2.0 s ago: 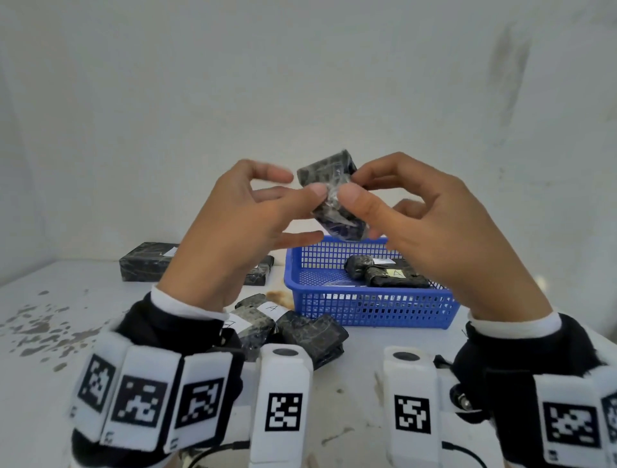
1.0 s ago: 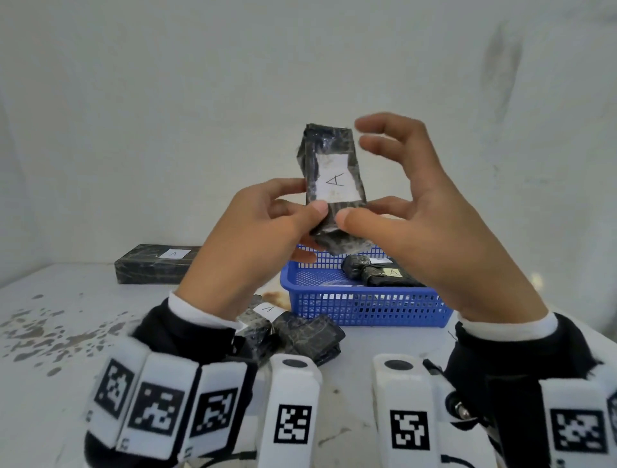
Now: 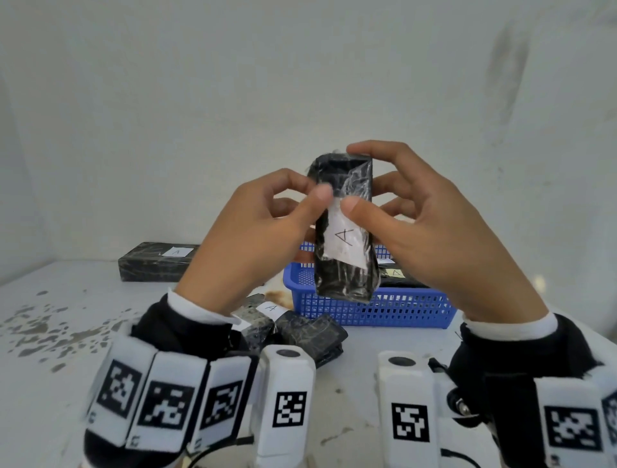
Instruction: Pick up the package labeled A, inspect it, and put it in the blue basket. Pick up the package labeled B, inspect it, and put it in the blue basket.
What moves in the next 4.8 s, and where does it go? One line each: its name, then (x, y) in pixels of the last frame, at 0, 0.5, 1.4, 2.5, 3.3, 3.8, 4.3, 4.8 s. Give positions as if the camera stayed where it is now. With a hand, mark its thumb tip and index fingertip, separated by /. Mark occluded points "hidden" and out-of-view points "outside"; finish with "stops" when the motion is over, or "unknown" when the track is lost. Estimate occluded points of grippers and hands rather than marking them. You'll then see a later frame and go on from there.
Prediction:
slim black wrapped package labeled A: (344, 228) (339, 218) (329, 186) (349, 258) hidden hidden hidden hidden
small black wrapped package with red B label: (315, 337) (315, 337) (315, 337) (315, 337) (315, 337) (315, 337) (308, 341) (341, 277)
left hand: (335, 184)/(332, 202) (321, 165)/(303, 180) (322, 184)/(306, 174) (297, 258)/(285, 251) (297, 272)/(289, 263) (298, 272)/(290, 264) (265, 276)/(270, 270) (317, 256)/(335, 289)
right hand: (340, 194)/(342, 147) (336, 202)/(335, 149) (384, 154)/(386, 106) (372, 247)/(373, 244) (348, 285)/(349, 280) (354, 264)/(350, 266) (289, 357)/(305, 310) (361, 292)/(341, 233)

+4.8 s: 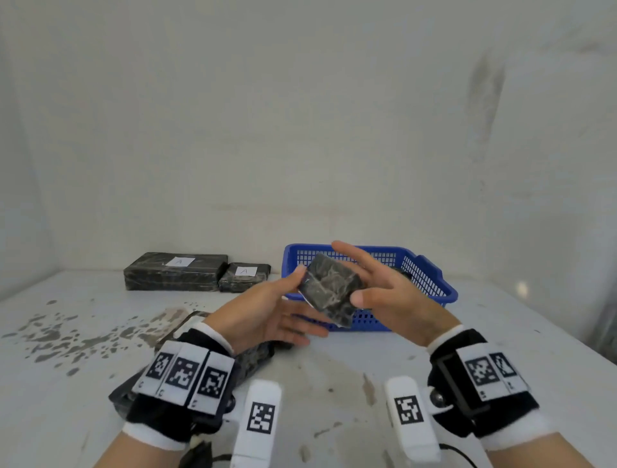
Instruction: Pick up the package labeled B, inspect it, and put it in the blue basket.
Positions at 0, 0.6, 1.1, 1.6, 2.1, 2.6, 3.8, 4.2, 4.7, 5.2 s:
small black wrapped package with red B label: (330, 289) (315, 235) (334, 221) (334, 227) (328, 232) (325, 218) (327, 234) (323, 217) (324, 217) (322, 230)
left hand: (310, 270)/(326, 298) (298, 198)/(314, 219) (316, 230)/(308, 197) (326, 233)/(318, 215) (323, 231)/(316, 223) (320, 221)/(302, 188) (319, 214)/(329, 212) (326, 218)/(306, 186) (319, 219)/(315, 199) (326, 213)/(314, 221)
right hand: (347, 302)/(331, 248) (341, 250)/(333, 214) (361, 233)/(351, 203) (344, 234)/(344, 212) (354, 217)/(341, 219) (347, 218)/(346, 201) (341, 217)/(337, 208) (349, 207)/(340, 185) (337, 223)/(335, 203) (337, 221)/(335, 219)

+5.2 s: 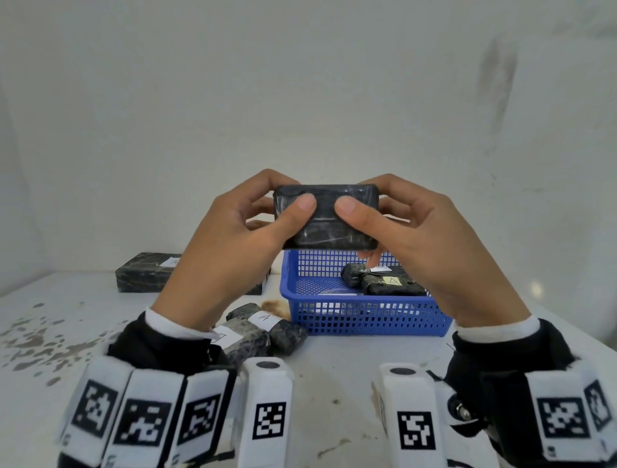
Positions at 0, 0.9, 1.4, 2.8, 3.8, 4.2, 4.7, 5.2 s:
small black wrapped package with red B label: (326, 216) (326, 209) (328, 212) (321, 194) (323, 215) (325, 211) (323, 210) (330, 222)
left hand: (330, 196)/(316, 207) (322, 206)/(317, 179) (324, 184)/(314, 193) (314, 198)/(303, 175) (315, 182)/(313, 191) (315, 191)/(301, 183) (318, 200)/(306, 195) (331, 195)/(315, 206)
right hand: (343, 206)/(340, 206) (339, 212)/(338, 178) (351, 193)/(341, 166) (351, 193)/(364, 154) (353, 188)/(341, 191) (345, 180)/(345, 184) (342, 209)/(338, 175) (337, 210)/(340, 211)

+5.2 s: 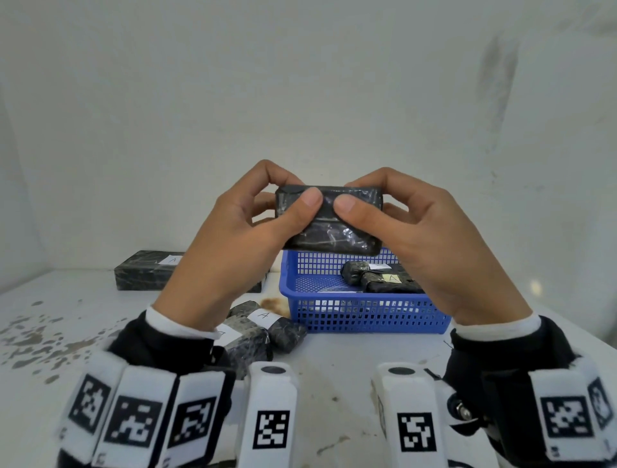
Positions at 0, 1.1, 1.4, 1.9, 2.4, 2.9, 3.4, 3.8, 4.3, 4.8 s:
small black wrapped package with red B label: (329, 219) (328, 215) (324, 204) (322, 211) (317, 220) (316, 203) (321, 197) (327, 203) (316, 191) (317, 211)
left hand: (330, 191)/(314, 202) (326, 212)/(329, 184) (331, 201)/(317, 174) (305, 188)/(312, 201) (317, 210)/(310, 173) (321, 197)/(326, 164) (317, 188)/(315, 168) (320, 181)/(320, 181) (307, 200)/(293, 169) (306, 195)/(303, 168)
right hand: (336, 206)/(339, 207) (343, 217)/(346, 192) (335, 206)/(343, 156) (338, 204)/(339, 194) (349, 192)/(341, 189) (335, 213)/(335, 175) (328, 211)/(337, 163) (339, 200)/(340, 174) (329, 208)/(346, 161) (327, 206)/(329, 146)

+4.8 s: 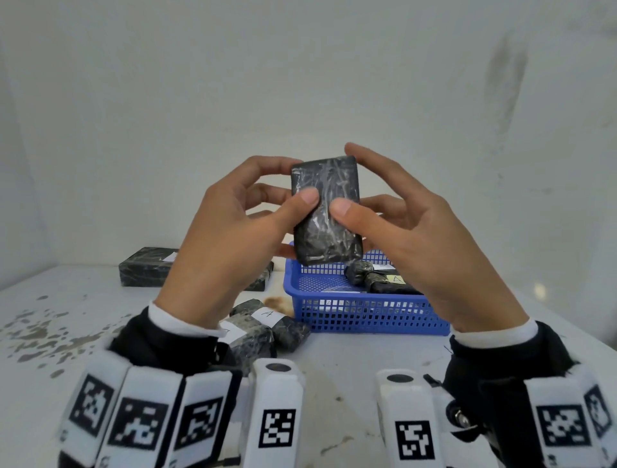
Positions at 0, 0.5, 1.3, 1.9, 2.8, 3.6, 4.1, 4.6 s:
small black wrapped package with red B label: (327, 209) (332, 221) (328, 210) (333, 201) (334, 213) (328, 234) (347, 203) (345, 255)
left hand: (317, 194)/(313, 167) (318, 198)/(315, 178) (323, 199)/(332, 176) (314, 202)/(309, 167) (308, 183)/(316, 214) (317, 177)/(326, 176) (348, 260)/(345, 197) (304, 250)/(295, 238)
right hand: (339, 205)/(339, 144) (345, 190)/(354, 135) (337, 202)/(333, 172) (333, 208)/(361, 133) (320, 217)/(335, 150) (332, 199)/(327, 168) (355, 207)/(352, 211) (358, 256)/(355, 239)

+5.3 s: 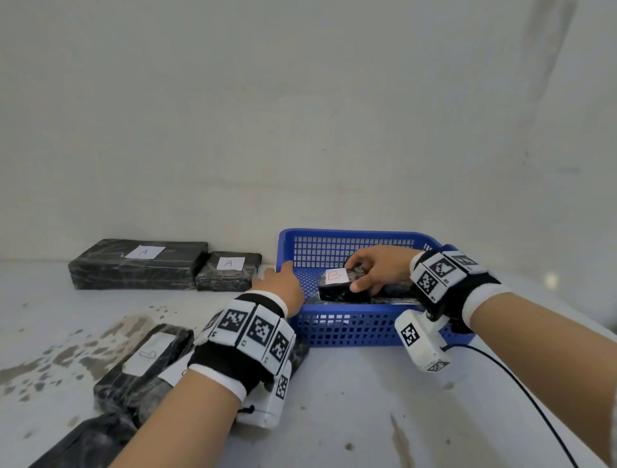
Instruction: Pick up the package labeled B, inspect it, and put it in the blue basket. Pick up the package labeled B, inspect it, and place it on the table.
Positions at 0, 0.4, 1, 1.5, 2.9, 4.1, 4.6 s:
small black wrapped package with red B label: (343, 285) (344, 290) (349, 299) stops
large black wrapped package with black B label: (169, 381) (169, 381) (169, 381) (169, 381) (386, 235) (416, 237) (407, 223)
left hand: (285, 293)/(281, 264) (288, 287)/(285, 265) (296, 282)/(269, 251) (199, 275)/(223, 286) (326, 207)/(259, 109) (401, 227)/(309, 127) (297, 168)/(307, 129)
right hand: (349, 292)/(345, 272) (358, 302)/(349, 278) (362, 287)/(351, 262) (343, 304)/(340, 311) (457, 244)/(426, 131) (403, 227)/(420, 141) (464, 190)/(427, 148)

